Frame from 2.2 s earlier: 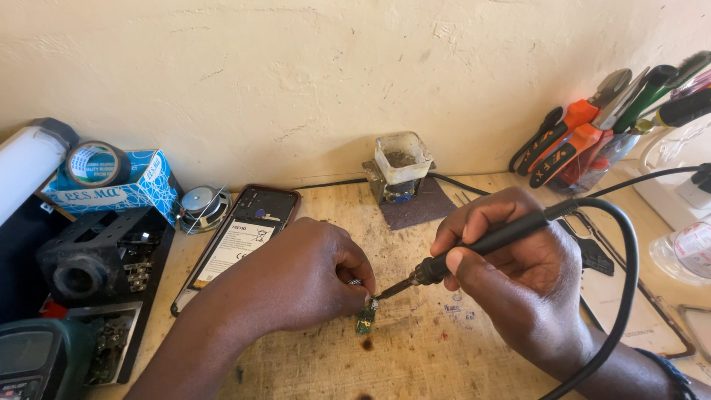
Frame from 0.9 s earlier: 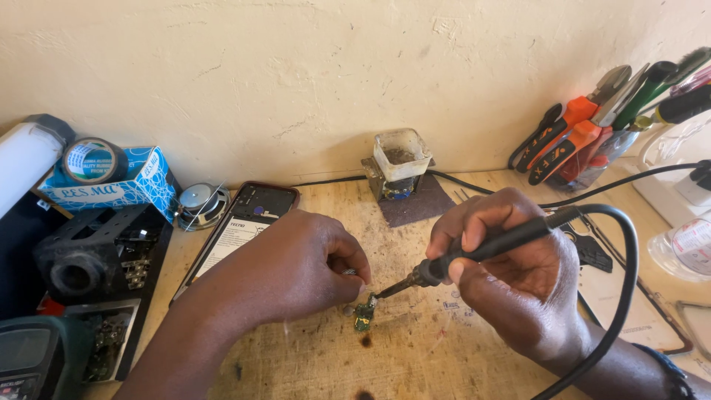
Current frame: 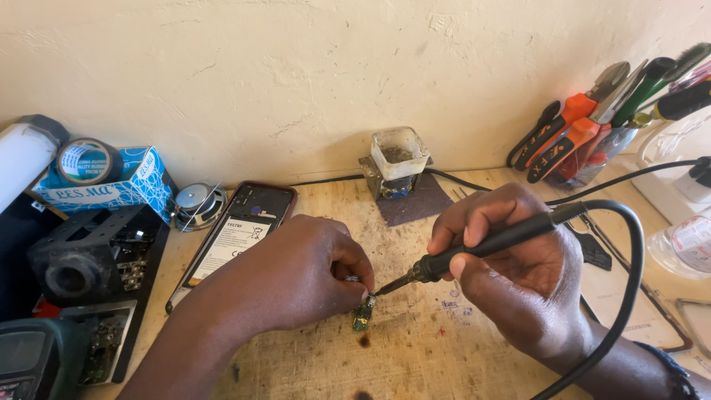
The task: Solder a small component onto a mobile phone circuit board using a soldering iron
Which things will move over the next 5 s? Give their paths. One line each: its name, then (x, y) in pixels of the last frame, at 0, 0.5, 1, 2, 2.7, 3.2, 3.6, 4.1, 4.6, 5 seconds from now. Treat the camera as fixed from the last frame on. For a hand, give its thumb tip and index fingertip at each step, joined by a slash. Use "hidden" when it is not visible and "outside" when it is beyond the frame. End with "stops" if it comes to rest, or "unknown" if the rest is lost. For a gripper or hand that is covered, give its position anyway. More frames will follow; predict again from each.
small coil of solder wire: (351, 279) (338, 242) (341, 236) (350, 268) (352, 265) (353, 270) (353, 270) (347, 257) (338, 255) (347, 269)
left hand: (356, 292)/(369, 298) (343, 251)/(343, 265) (356, 249)/(342, 268) (344, 276)/(368, 285) (353, 281)/(371, 275) (354, 285)/(372, 278) (352, 285)/(372, 279) (349, 271)/(366, 266) (338, 271)/(356, 270) (350, 285)/(363, 285)

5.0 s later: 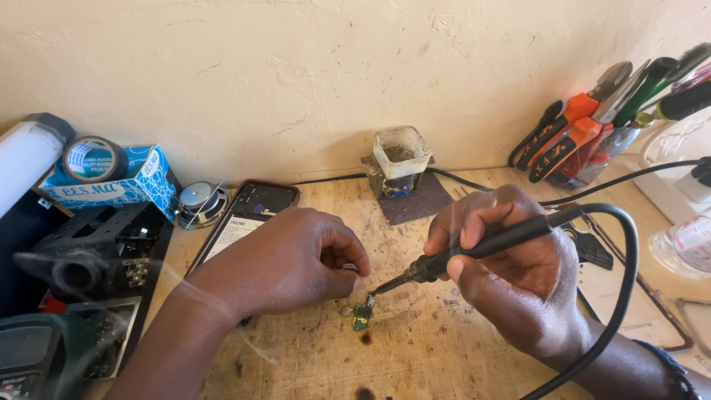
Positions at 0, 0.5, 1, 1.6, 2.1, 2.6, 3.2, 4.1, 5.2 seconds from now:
black soldering iron: (487, 246) (483, 247) (483, 247) (489, 241) (496, 228) (500, 202) (495, 208) (496, 239) (487, 251)
small green circuit board: (362, 313) (362, 313) (362, 313) (362, 313) (362, 313) (367, 308) (366, 306) (365, 256) (364, 253)
left hand: (351, 283)/(365, 283) (342, 281)/(360, 281) (346, 281)/(362, 282) (339, 276)/(357, 279) (347, 239)/(350, 242) (364, 345)/(357, 313) (362, 338)/(354, 312) (367, 271)/(355, 268) (355, 253)/(355, 261)
right hand: (457, 259)/(473, 246) (453, 263)/(467, 247) (450, 264)/(465, 249) (456, 256)/(473, 241) (463, 236)/(484, 223) (450, 208)/(489, 196) (448, 213)/(477, 201) (441, 241)/(453, 240) (434, 255)/(440, 255)

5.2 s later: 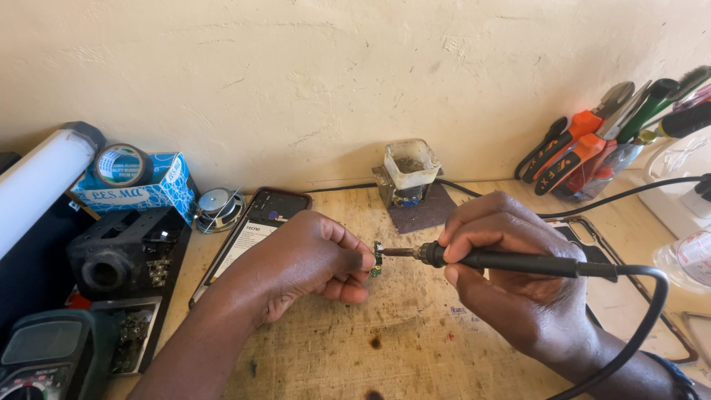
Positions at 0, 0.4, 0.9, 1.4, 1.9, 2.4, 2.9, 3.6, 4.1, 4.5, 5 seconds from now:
black soldering iron: (498, 260) (496, 263) (497, 264) (494, 269) (495, 272) (493, 274) (486, 281) (485, 285) (506, 258) (510, 204) (524, 182)
small green circuit board: (377, 260) (377, 261) (377, 261) (377, 262) (376, 263) (377, 263) (375, 263) (375, 263) (378, 265) (388, 286) (384, 288)
left hand: (369, 260)/(369, 267) (367, 261)/(367, 270) (369, 260)/(367, 269) (370, 260)/(368, 273) (371, 261)/(369, 271) (367, 263)/(367, 272) (371, 259)/(369, 274) (370, 261)/(366, 269) (371, 262)/(368, 269) (382, 280)/(386, 287) (372, 250)/(369, 267)
right hand: (447, 263)/(453, 263) (444, 266)/(450, 267) (443, 265)/(450, 268) (443, 268)/(446, 274) (446, 265)/(448, 274) (444, 270)/(445, 278) (439, 274)/(439, 285) (440, 280)/(439, 288) (459, 248)/(464, 253) (475, 205)/(477, 208) (504, 189)/(500, 192)

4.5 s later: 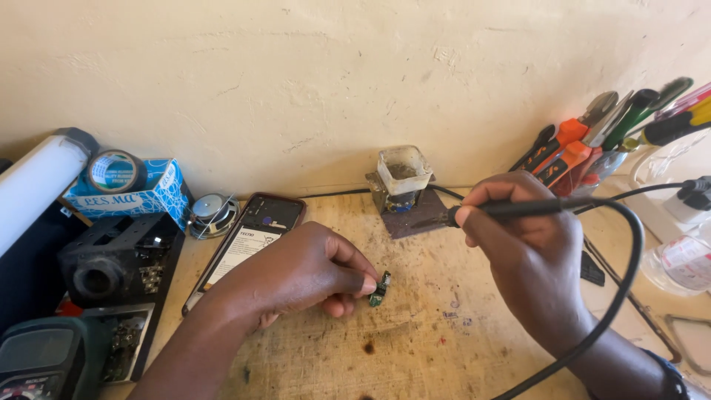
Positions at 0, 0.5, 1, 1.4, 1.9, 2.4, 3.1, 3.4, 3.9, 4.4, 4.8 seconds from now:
black soldering iron: (498, 210) (512, 188) (549, 186) (447, 204) (446, 191) (457, 187) (469, 185) stops
small green circuit board: (380, 290) (376, 293) (377, 285) (377, 276) (389, 234) (401, 232) (404, 237) stops
left hand: (374, 284)/(378, 291) (364, 255)/(361, 272) (389, 324)/(367, 292) (377, 297)/(368, 284) (389, 230)/(392, 253) (395, 226)/(400, 251) (393, 228)/(393, 254) (390, 226)/(395, 253) (392, 228)/(392, 258) stops
right hand: (465, 211)/(467, 213) (493, 195)/(489, 197) (473, 189)/(489, 166) (414, 214)/(406, 185) (409, 229)/(405, 192) (418, 238)/(422, 192) (424, 246)/(441, 195) (424, 248)/(441, 195) (427, 254)/(443, 195) stops

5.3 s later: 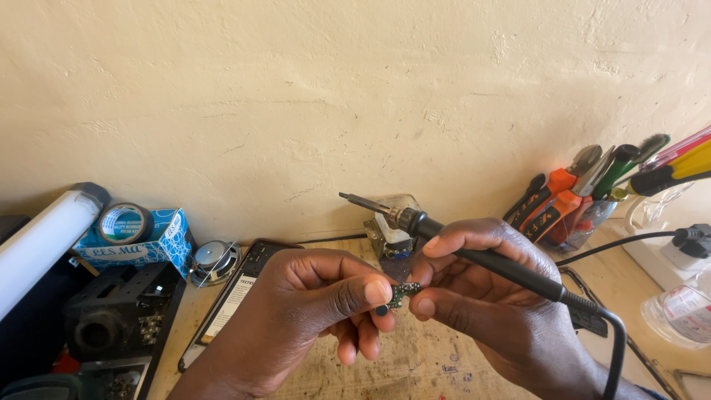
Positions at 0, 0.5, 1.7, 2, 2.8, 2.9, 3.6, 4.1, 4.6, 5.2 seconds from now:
black soldering iron: (457, 244) (452, 244) (452, 242) (452, 243) (449, 250) (448, 250) (494, 208) (469, 231) (479, 225) (474, 214)
small green circuit board: (401, 292) (402, 290) (392, 290) (393, 292) (398, 303) (398, 302) (387, 326) (382, 337) (381, 345) (381, 344)
left hand: (386, 285)/(387, 307) (391, 288)/(400, 295) (402, 310)/(396, 280) (406, 315)/(399, 284) (416, 331)/(413, 293) (415, 327)/(415, 291) (391, 349)/(388, 342) (378, 342)/(383, 342) (377, 343)/(382, 344) (378, 343)/(377, 347)
right hand: (421, 312)/(439, 251) (416, 305)/(431, 250) (413, 300)/(426, 238) (414, 301)/(427, 239) (414, 293)/(417, 247) (416, 292)/(415, 248) (506, 186)/(450, 199) (431, 228)/(449, 269) (452, 229)/(451, 235) (494, 174)/(461, 210)

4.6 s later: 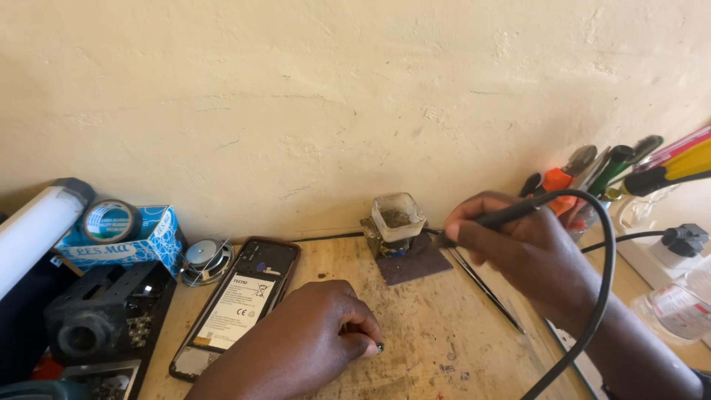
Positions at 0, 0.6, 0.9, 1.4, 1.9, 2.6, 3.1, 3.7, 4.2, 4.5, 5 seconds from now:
black soldering iron: (478, 226) (472, 215) (473, 211) (474, 224) (521, 197) (463, 164) (508, 150) (476, 234) (468, 227) (475, 223) (476, 221)
small green circuit board: (378, 347) (378, 346) (377, 347) (378, 345) (376, 343) (369, 345) (366, 339) (367, 344) (371, 343) (366, 307) (361, 298)
left hand: (374, 344)/(379, 346) (375, 345)/(374, 349) (373, 344)/(373, 348) (374, 345)/(371, 346) (370, 342)/(370, 348) (367, 357)/(369, 342) (366, 356)/(367, 342) (362, 361)/(364, 340) (356, 354)/(358, 351) (351, 310)/(347, 331) (349, 298)/(353, 317)
right hand: (450, 230)/(450, 236) (493, 175)/(459, 211) (498, 168)/(465, 205) (442, 229)/(441, 239) (499, 193)/(494, 206) (436, 163)/(433, 181) (476, 146)/(465, 160) (444, 261)/(452, 245) (437, 253)/(445, 233) (442, 243)/(451, 223) (439, 238)/(451, 225)

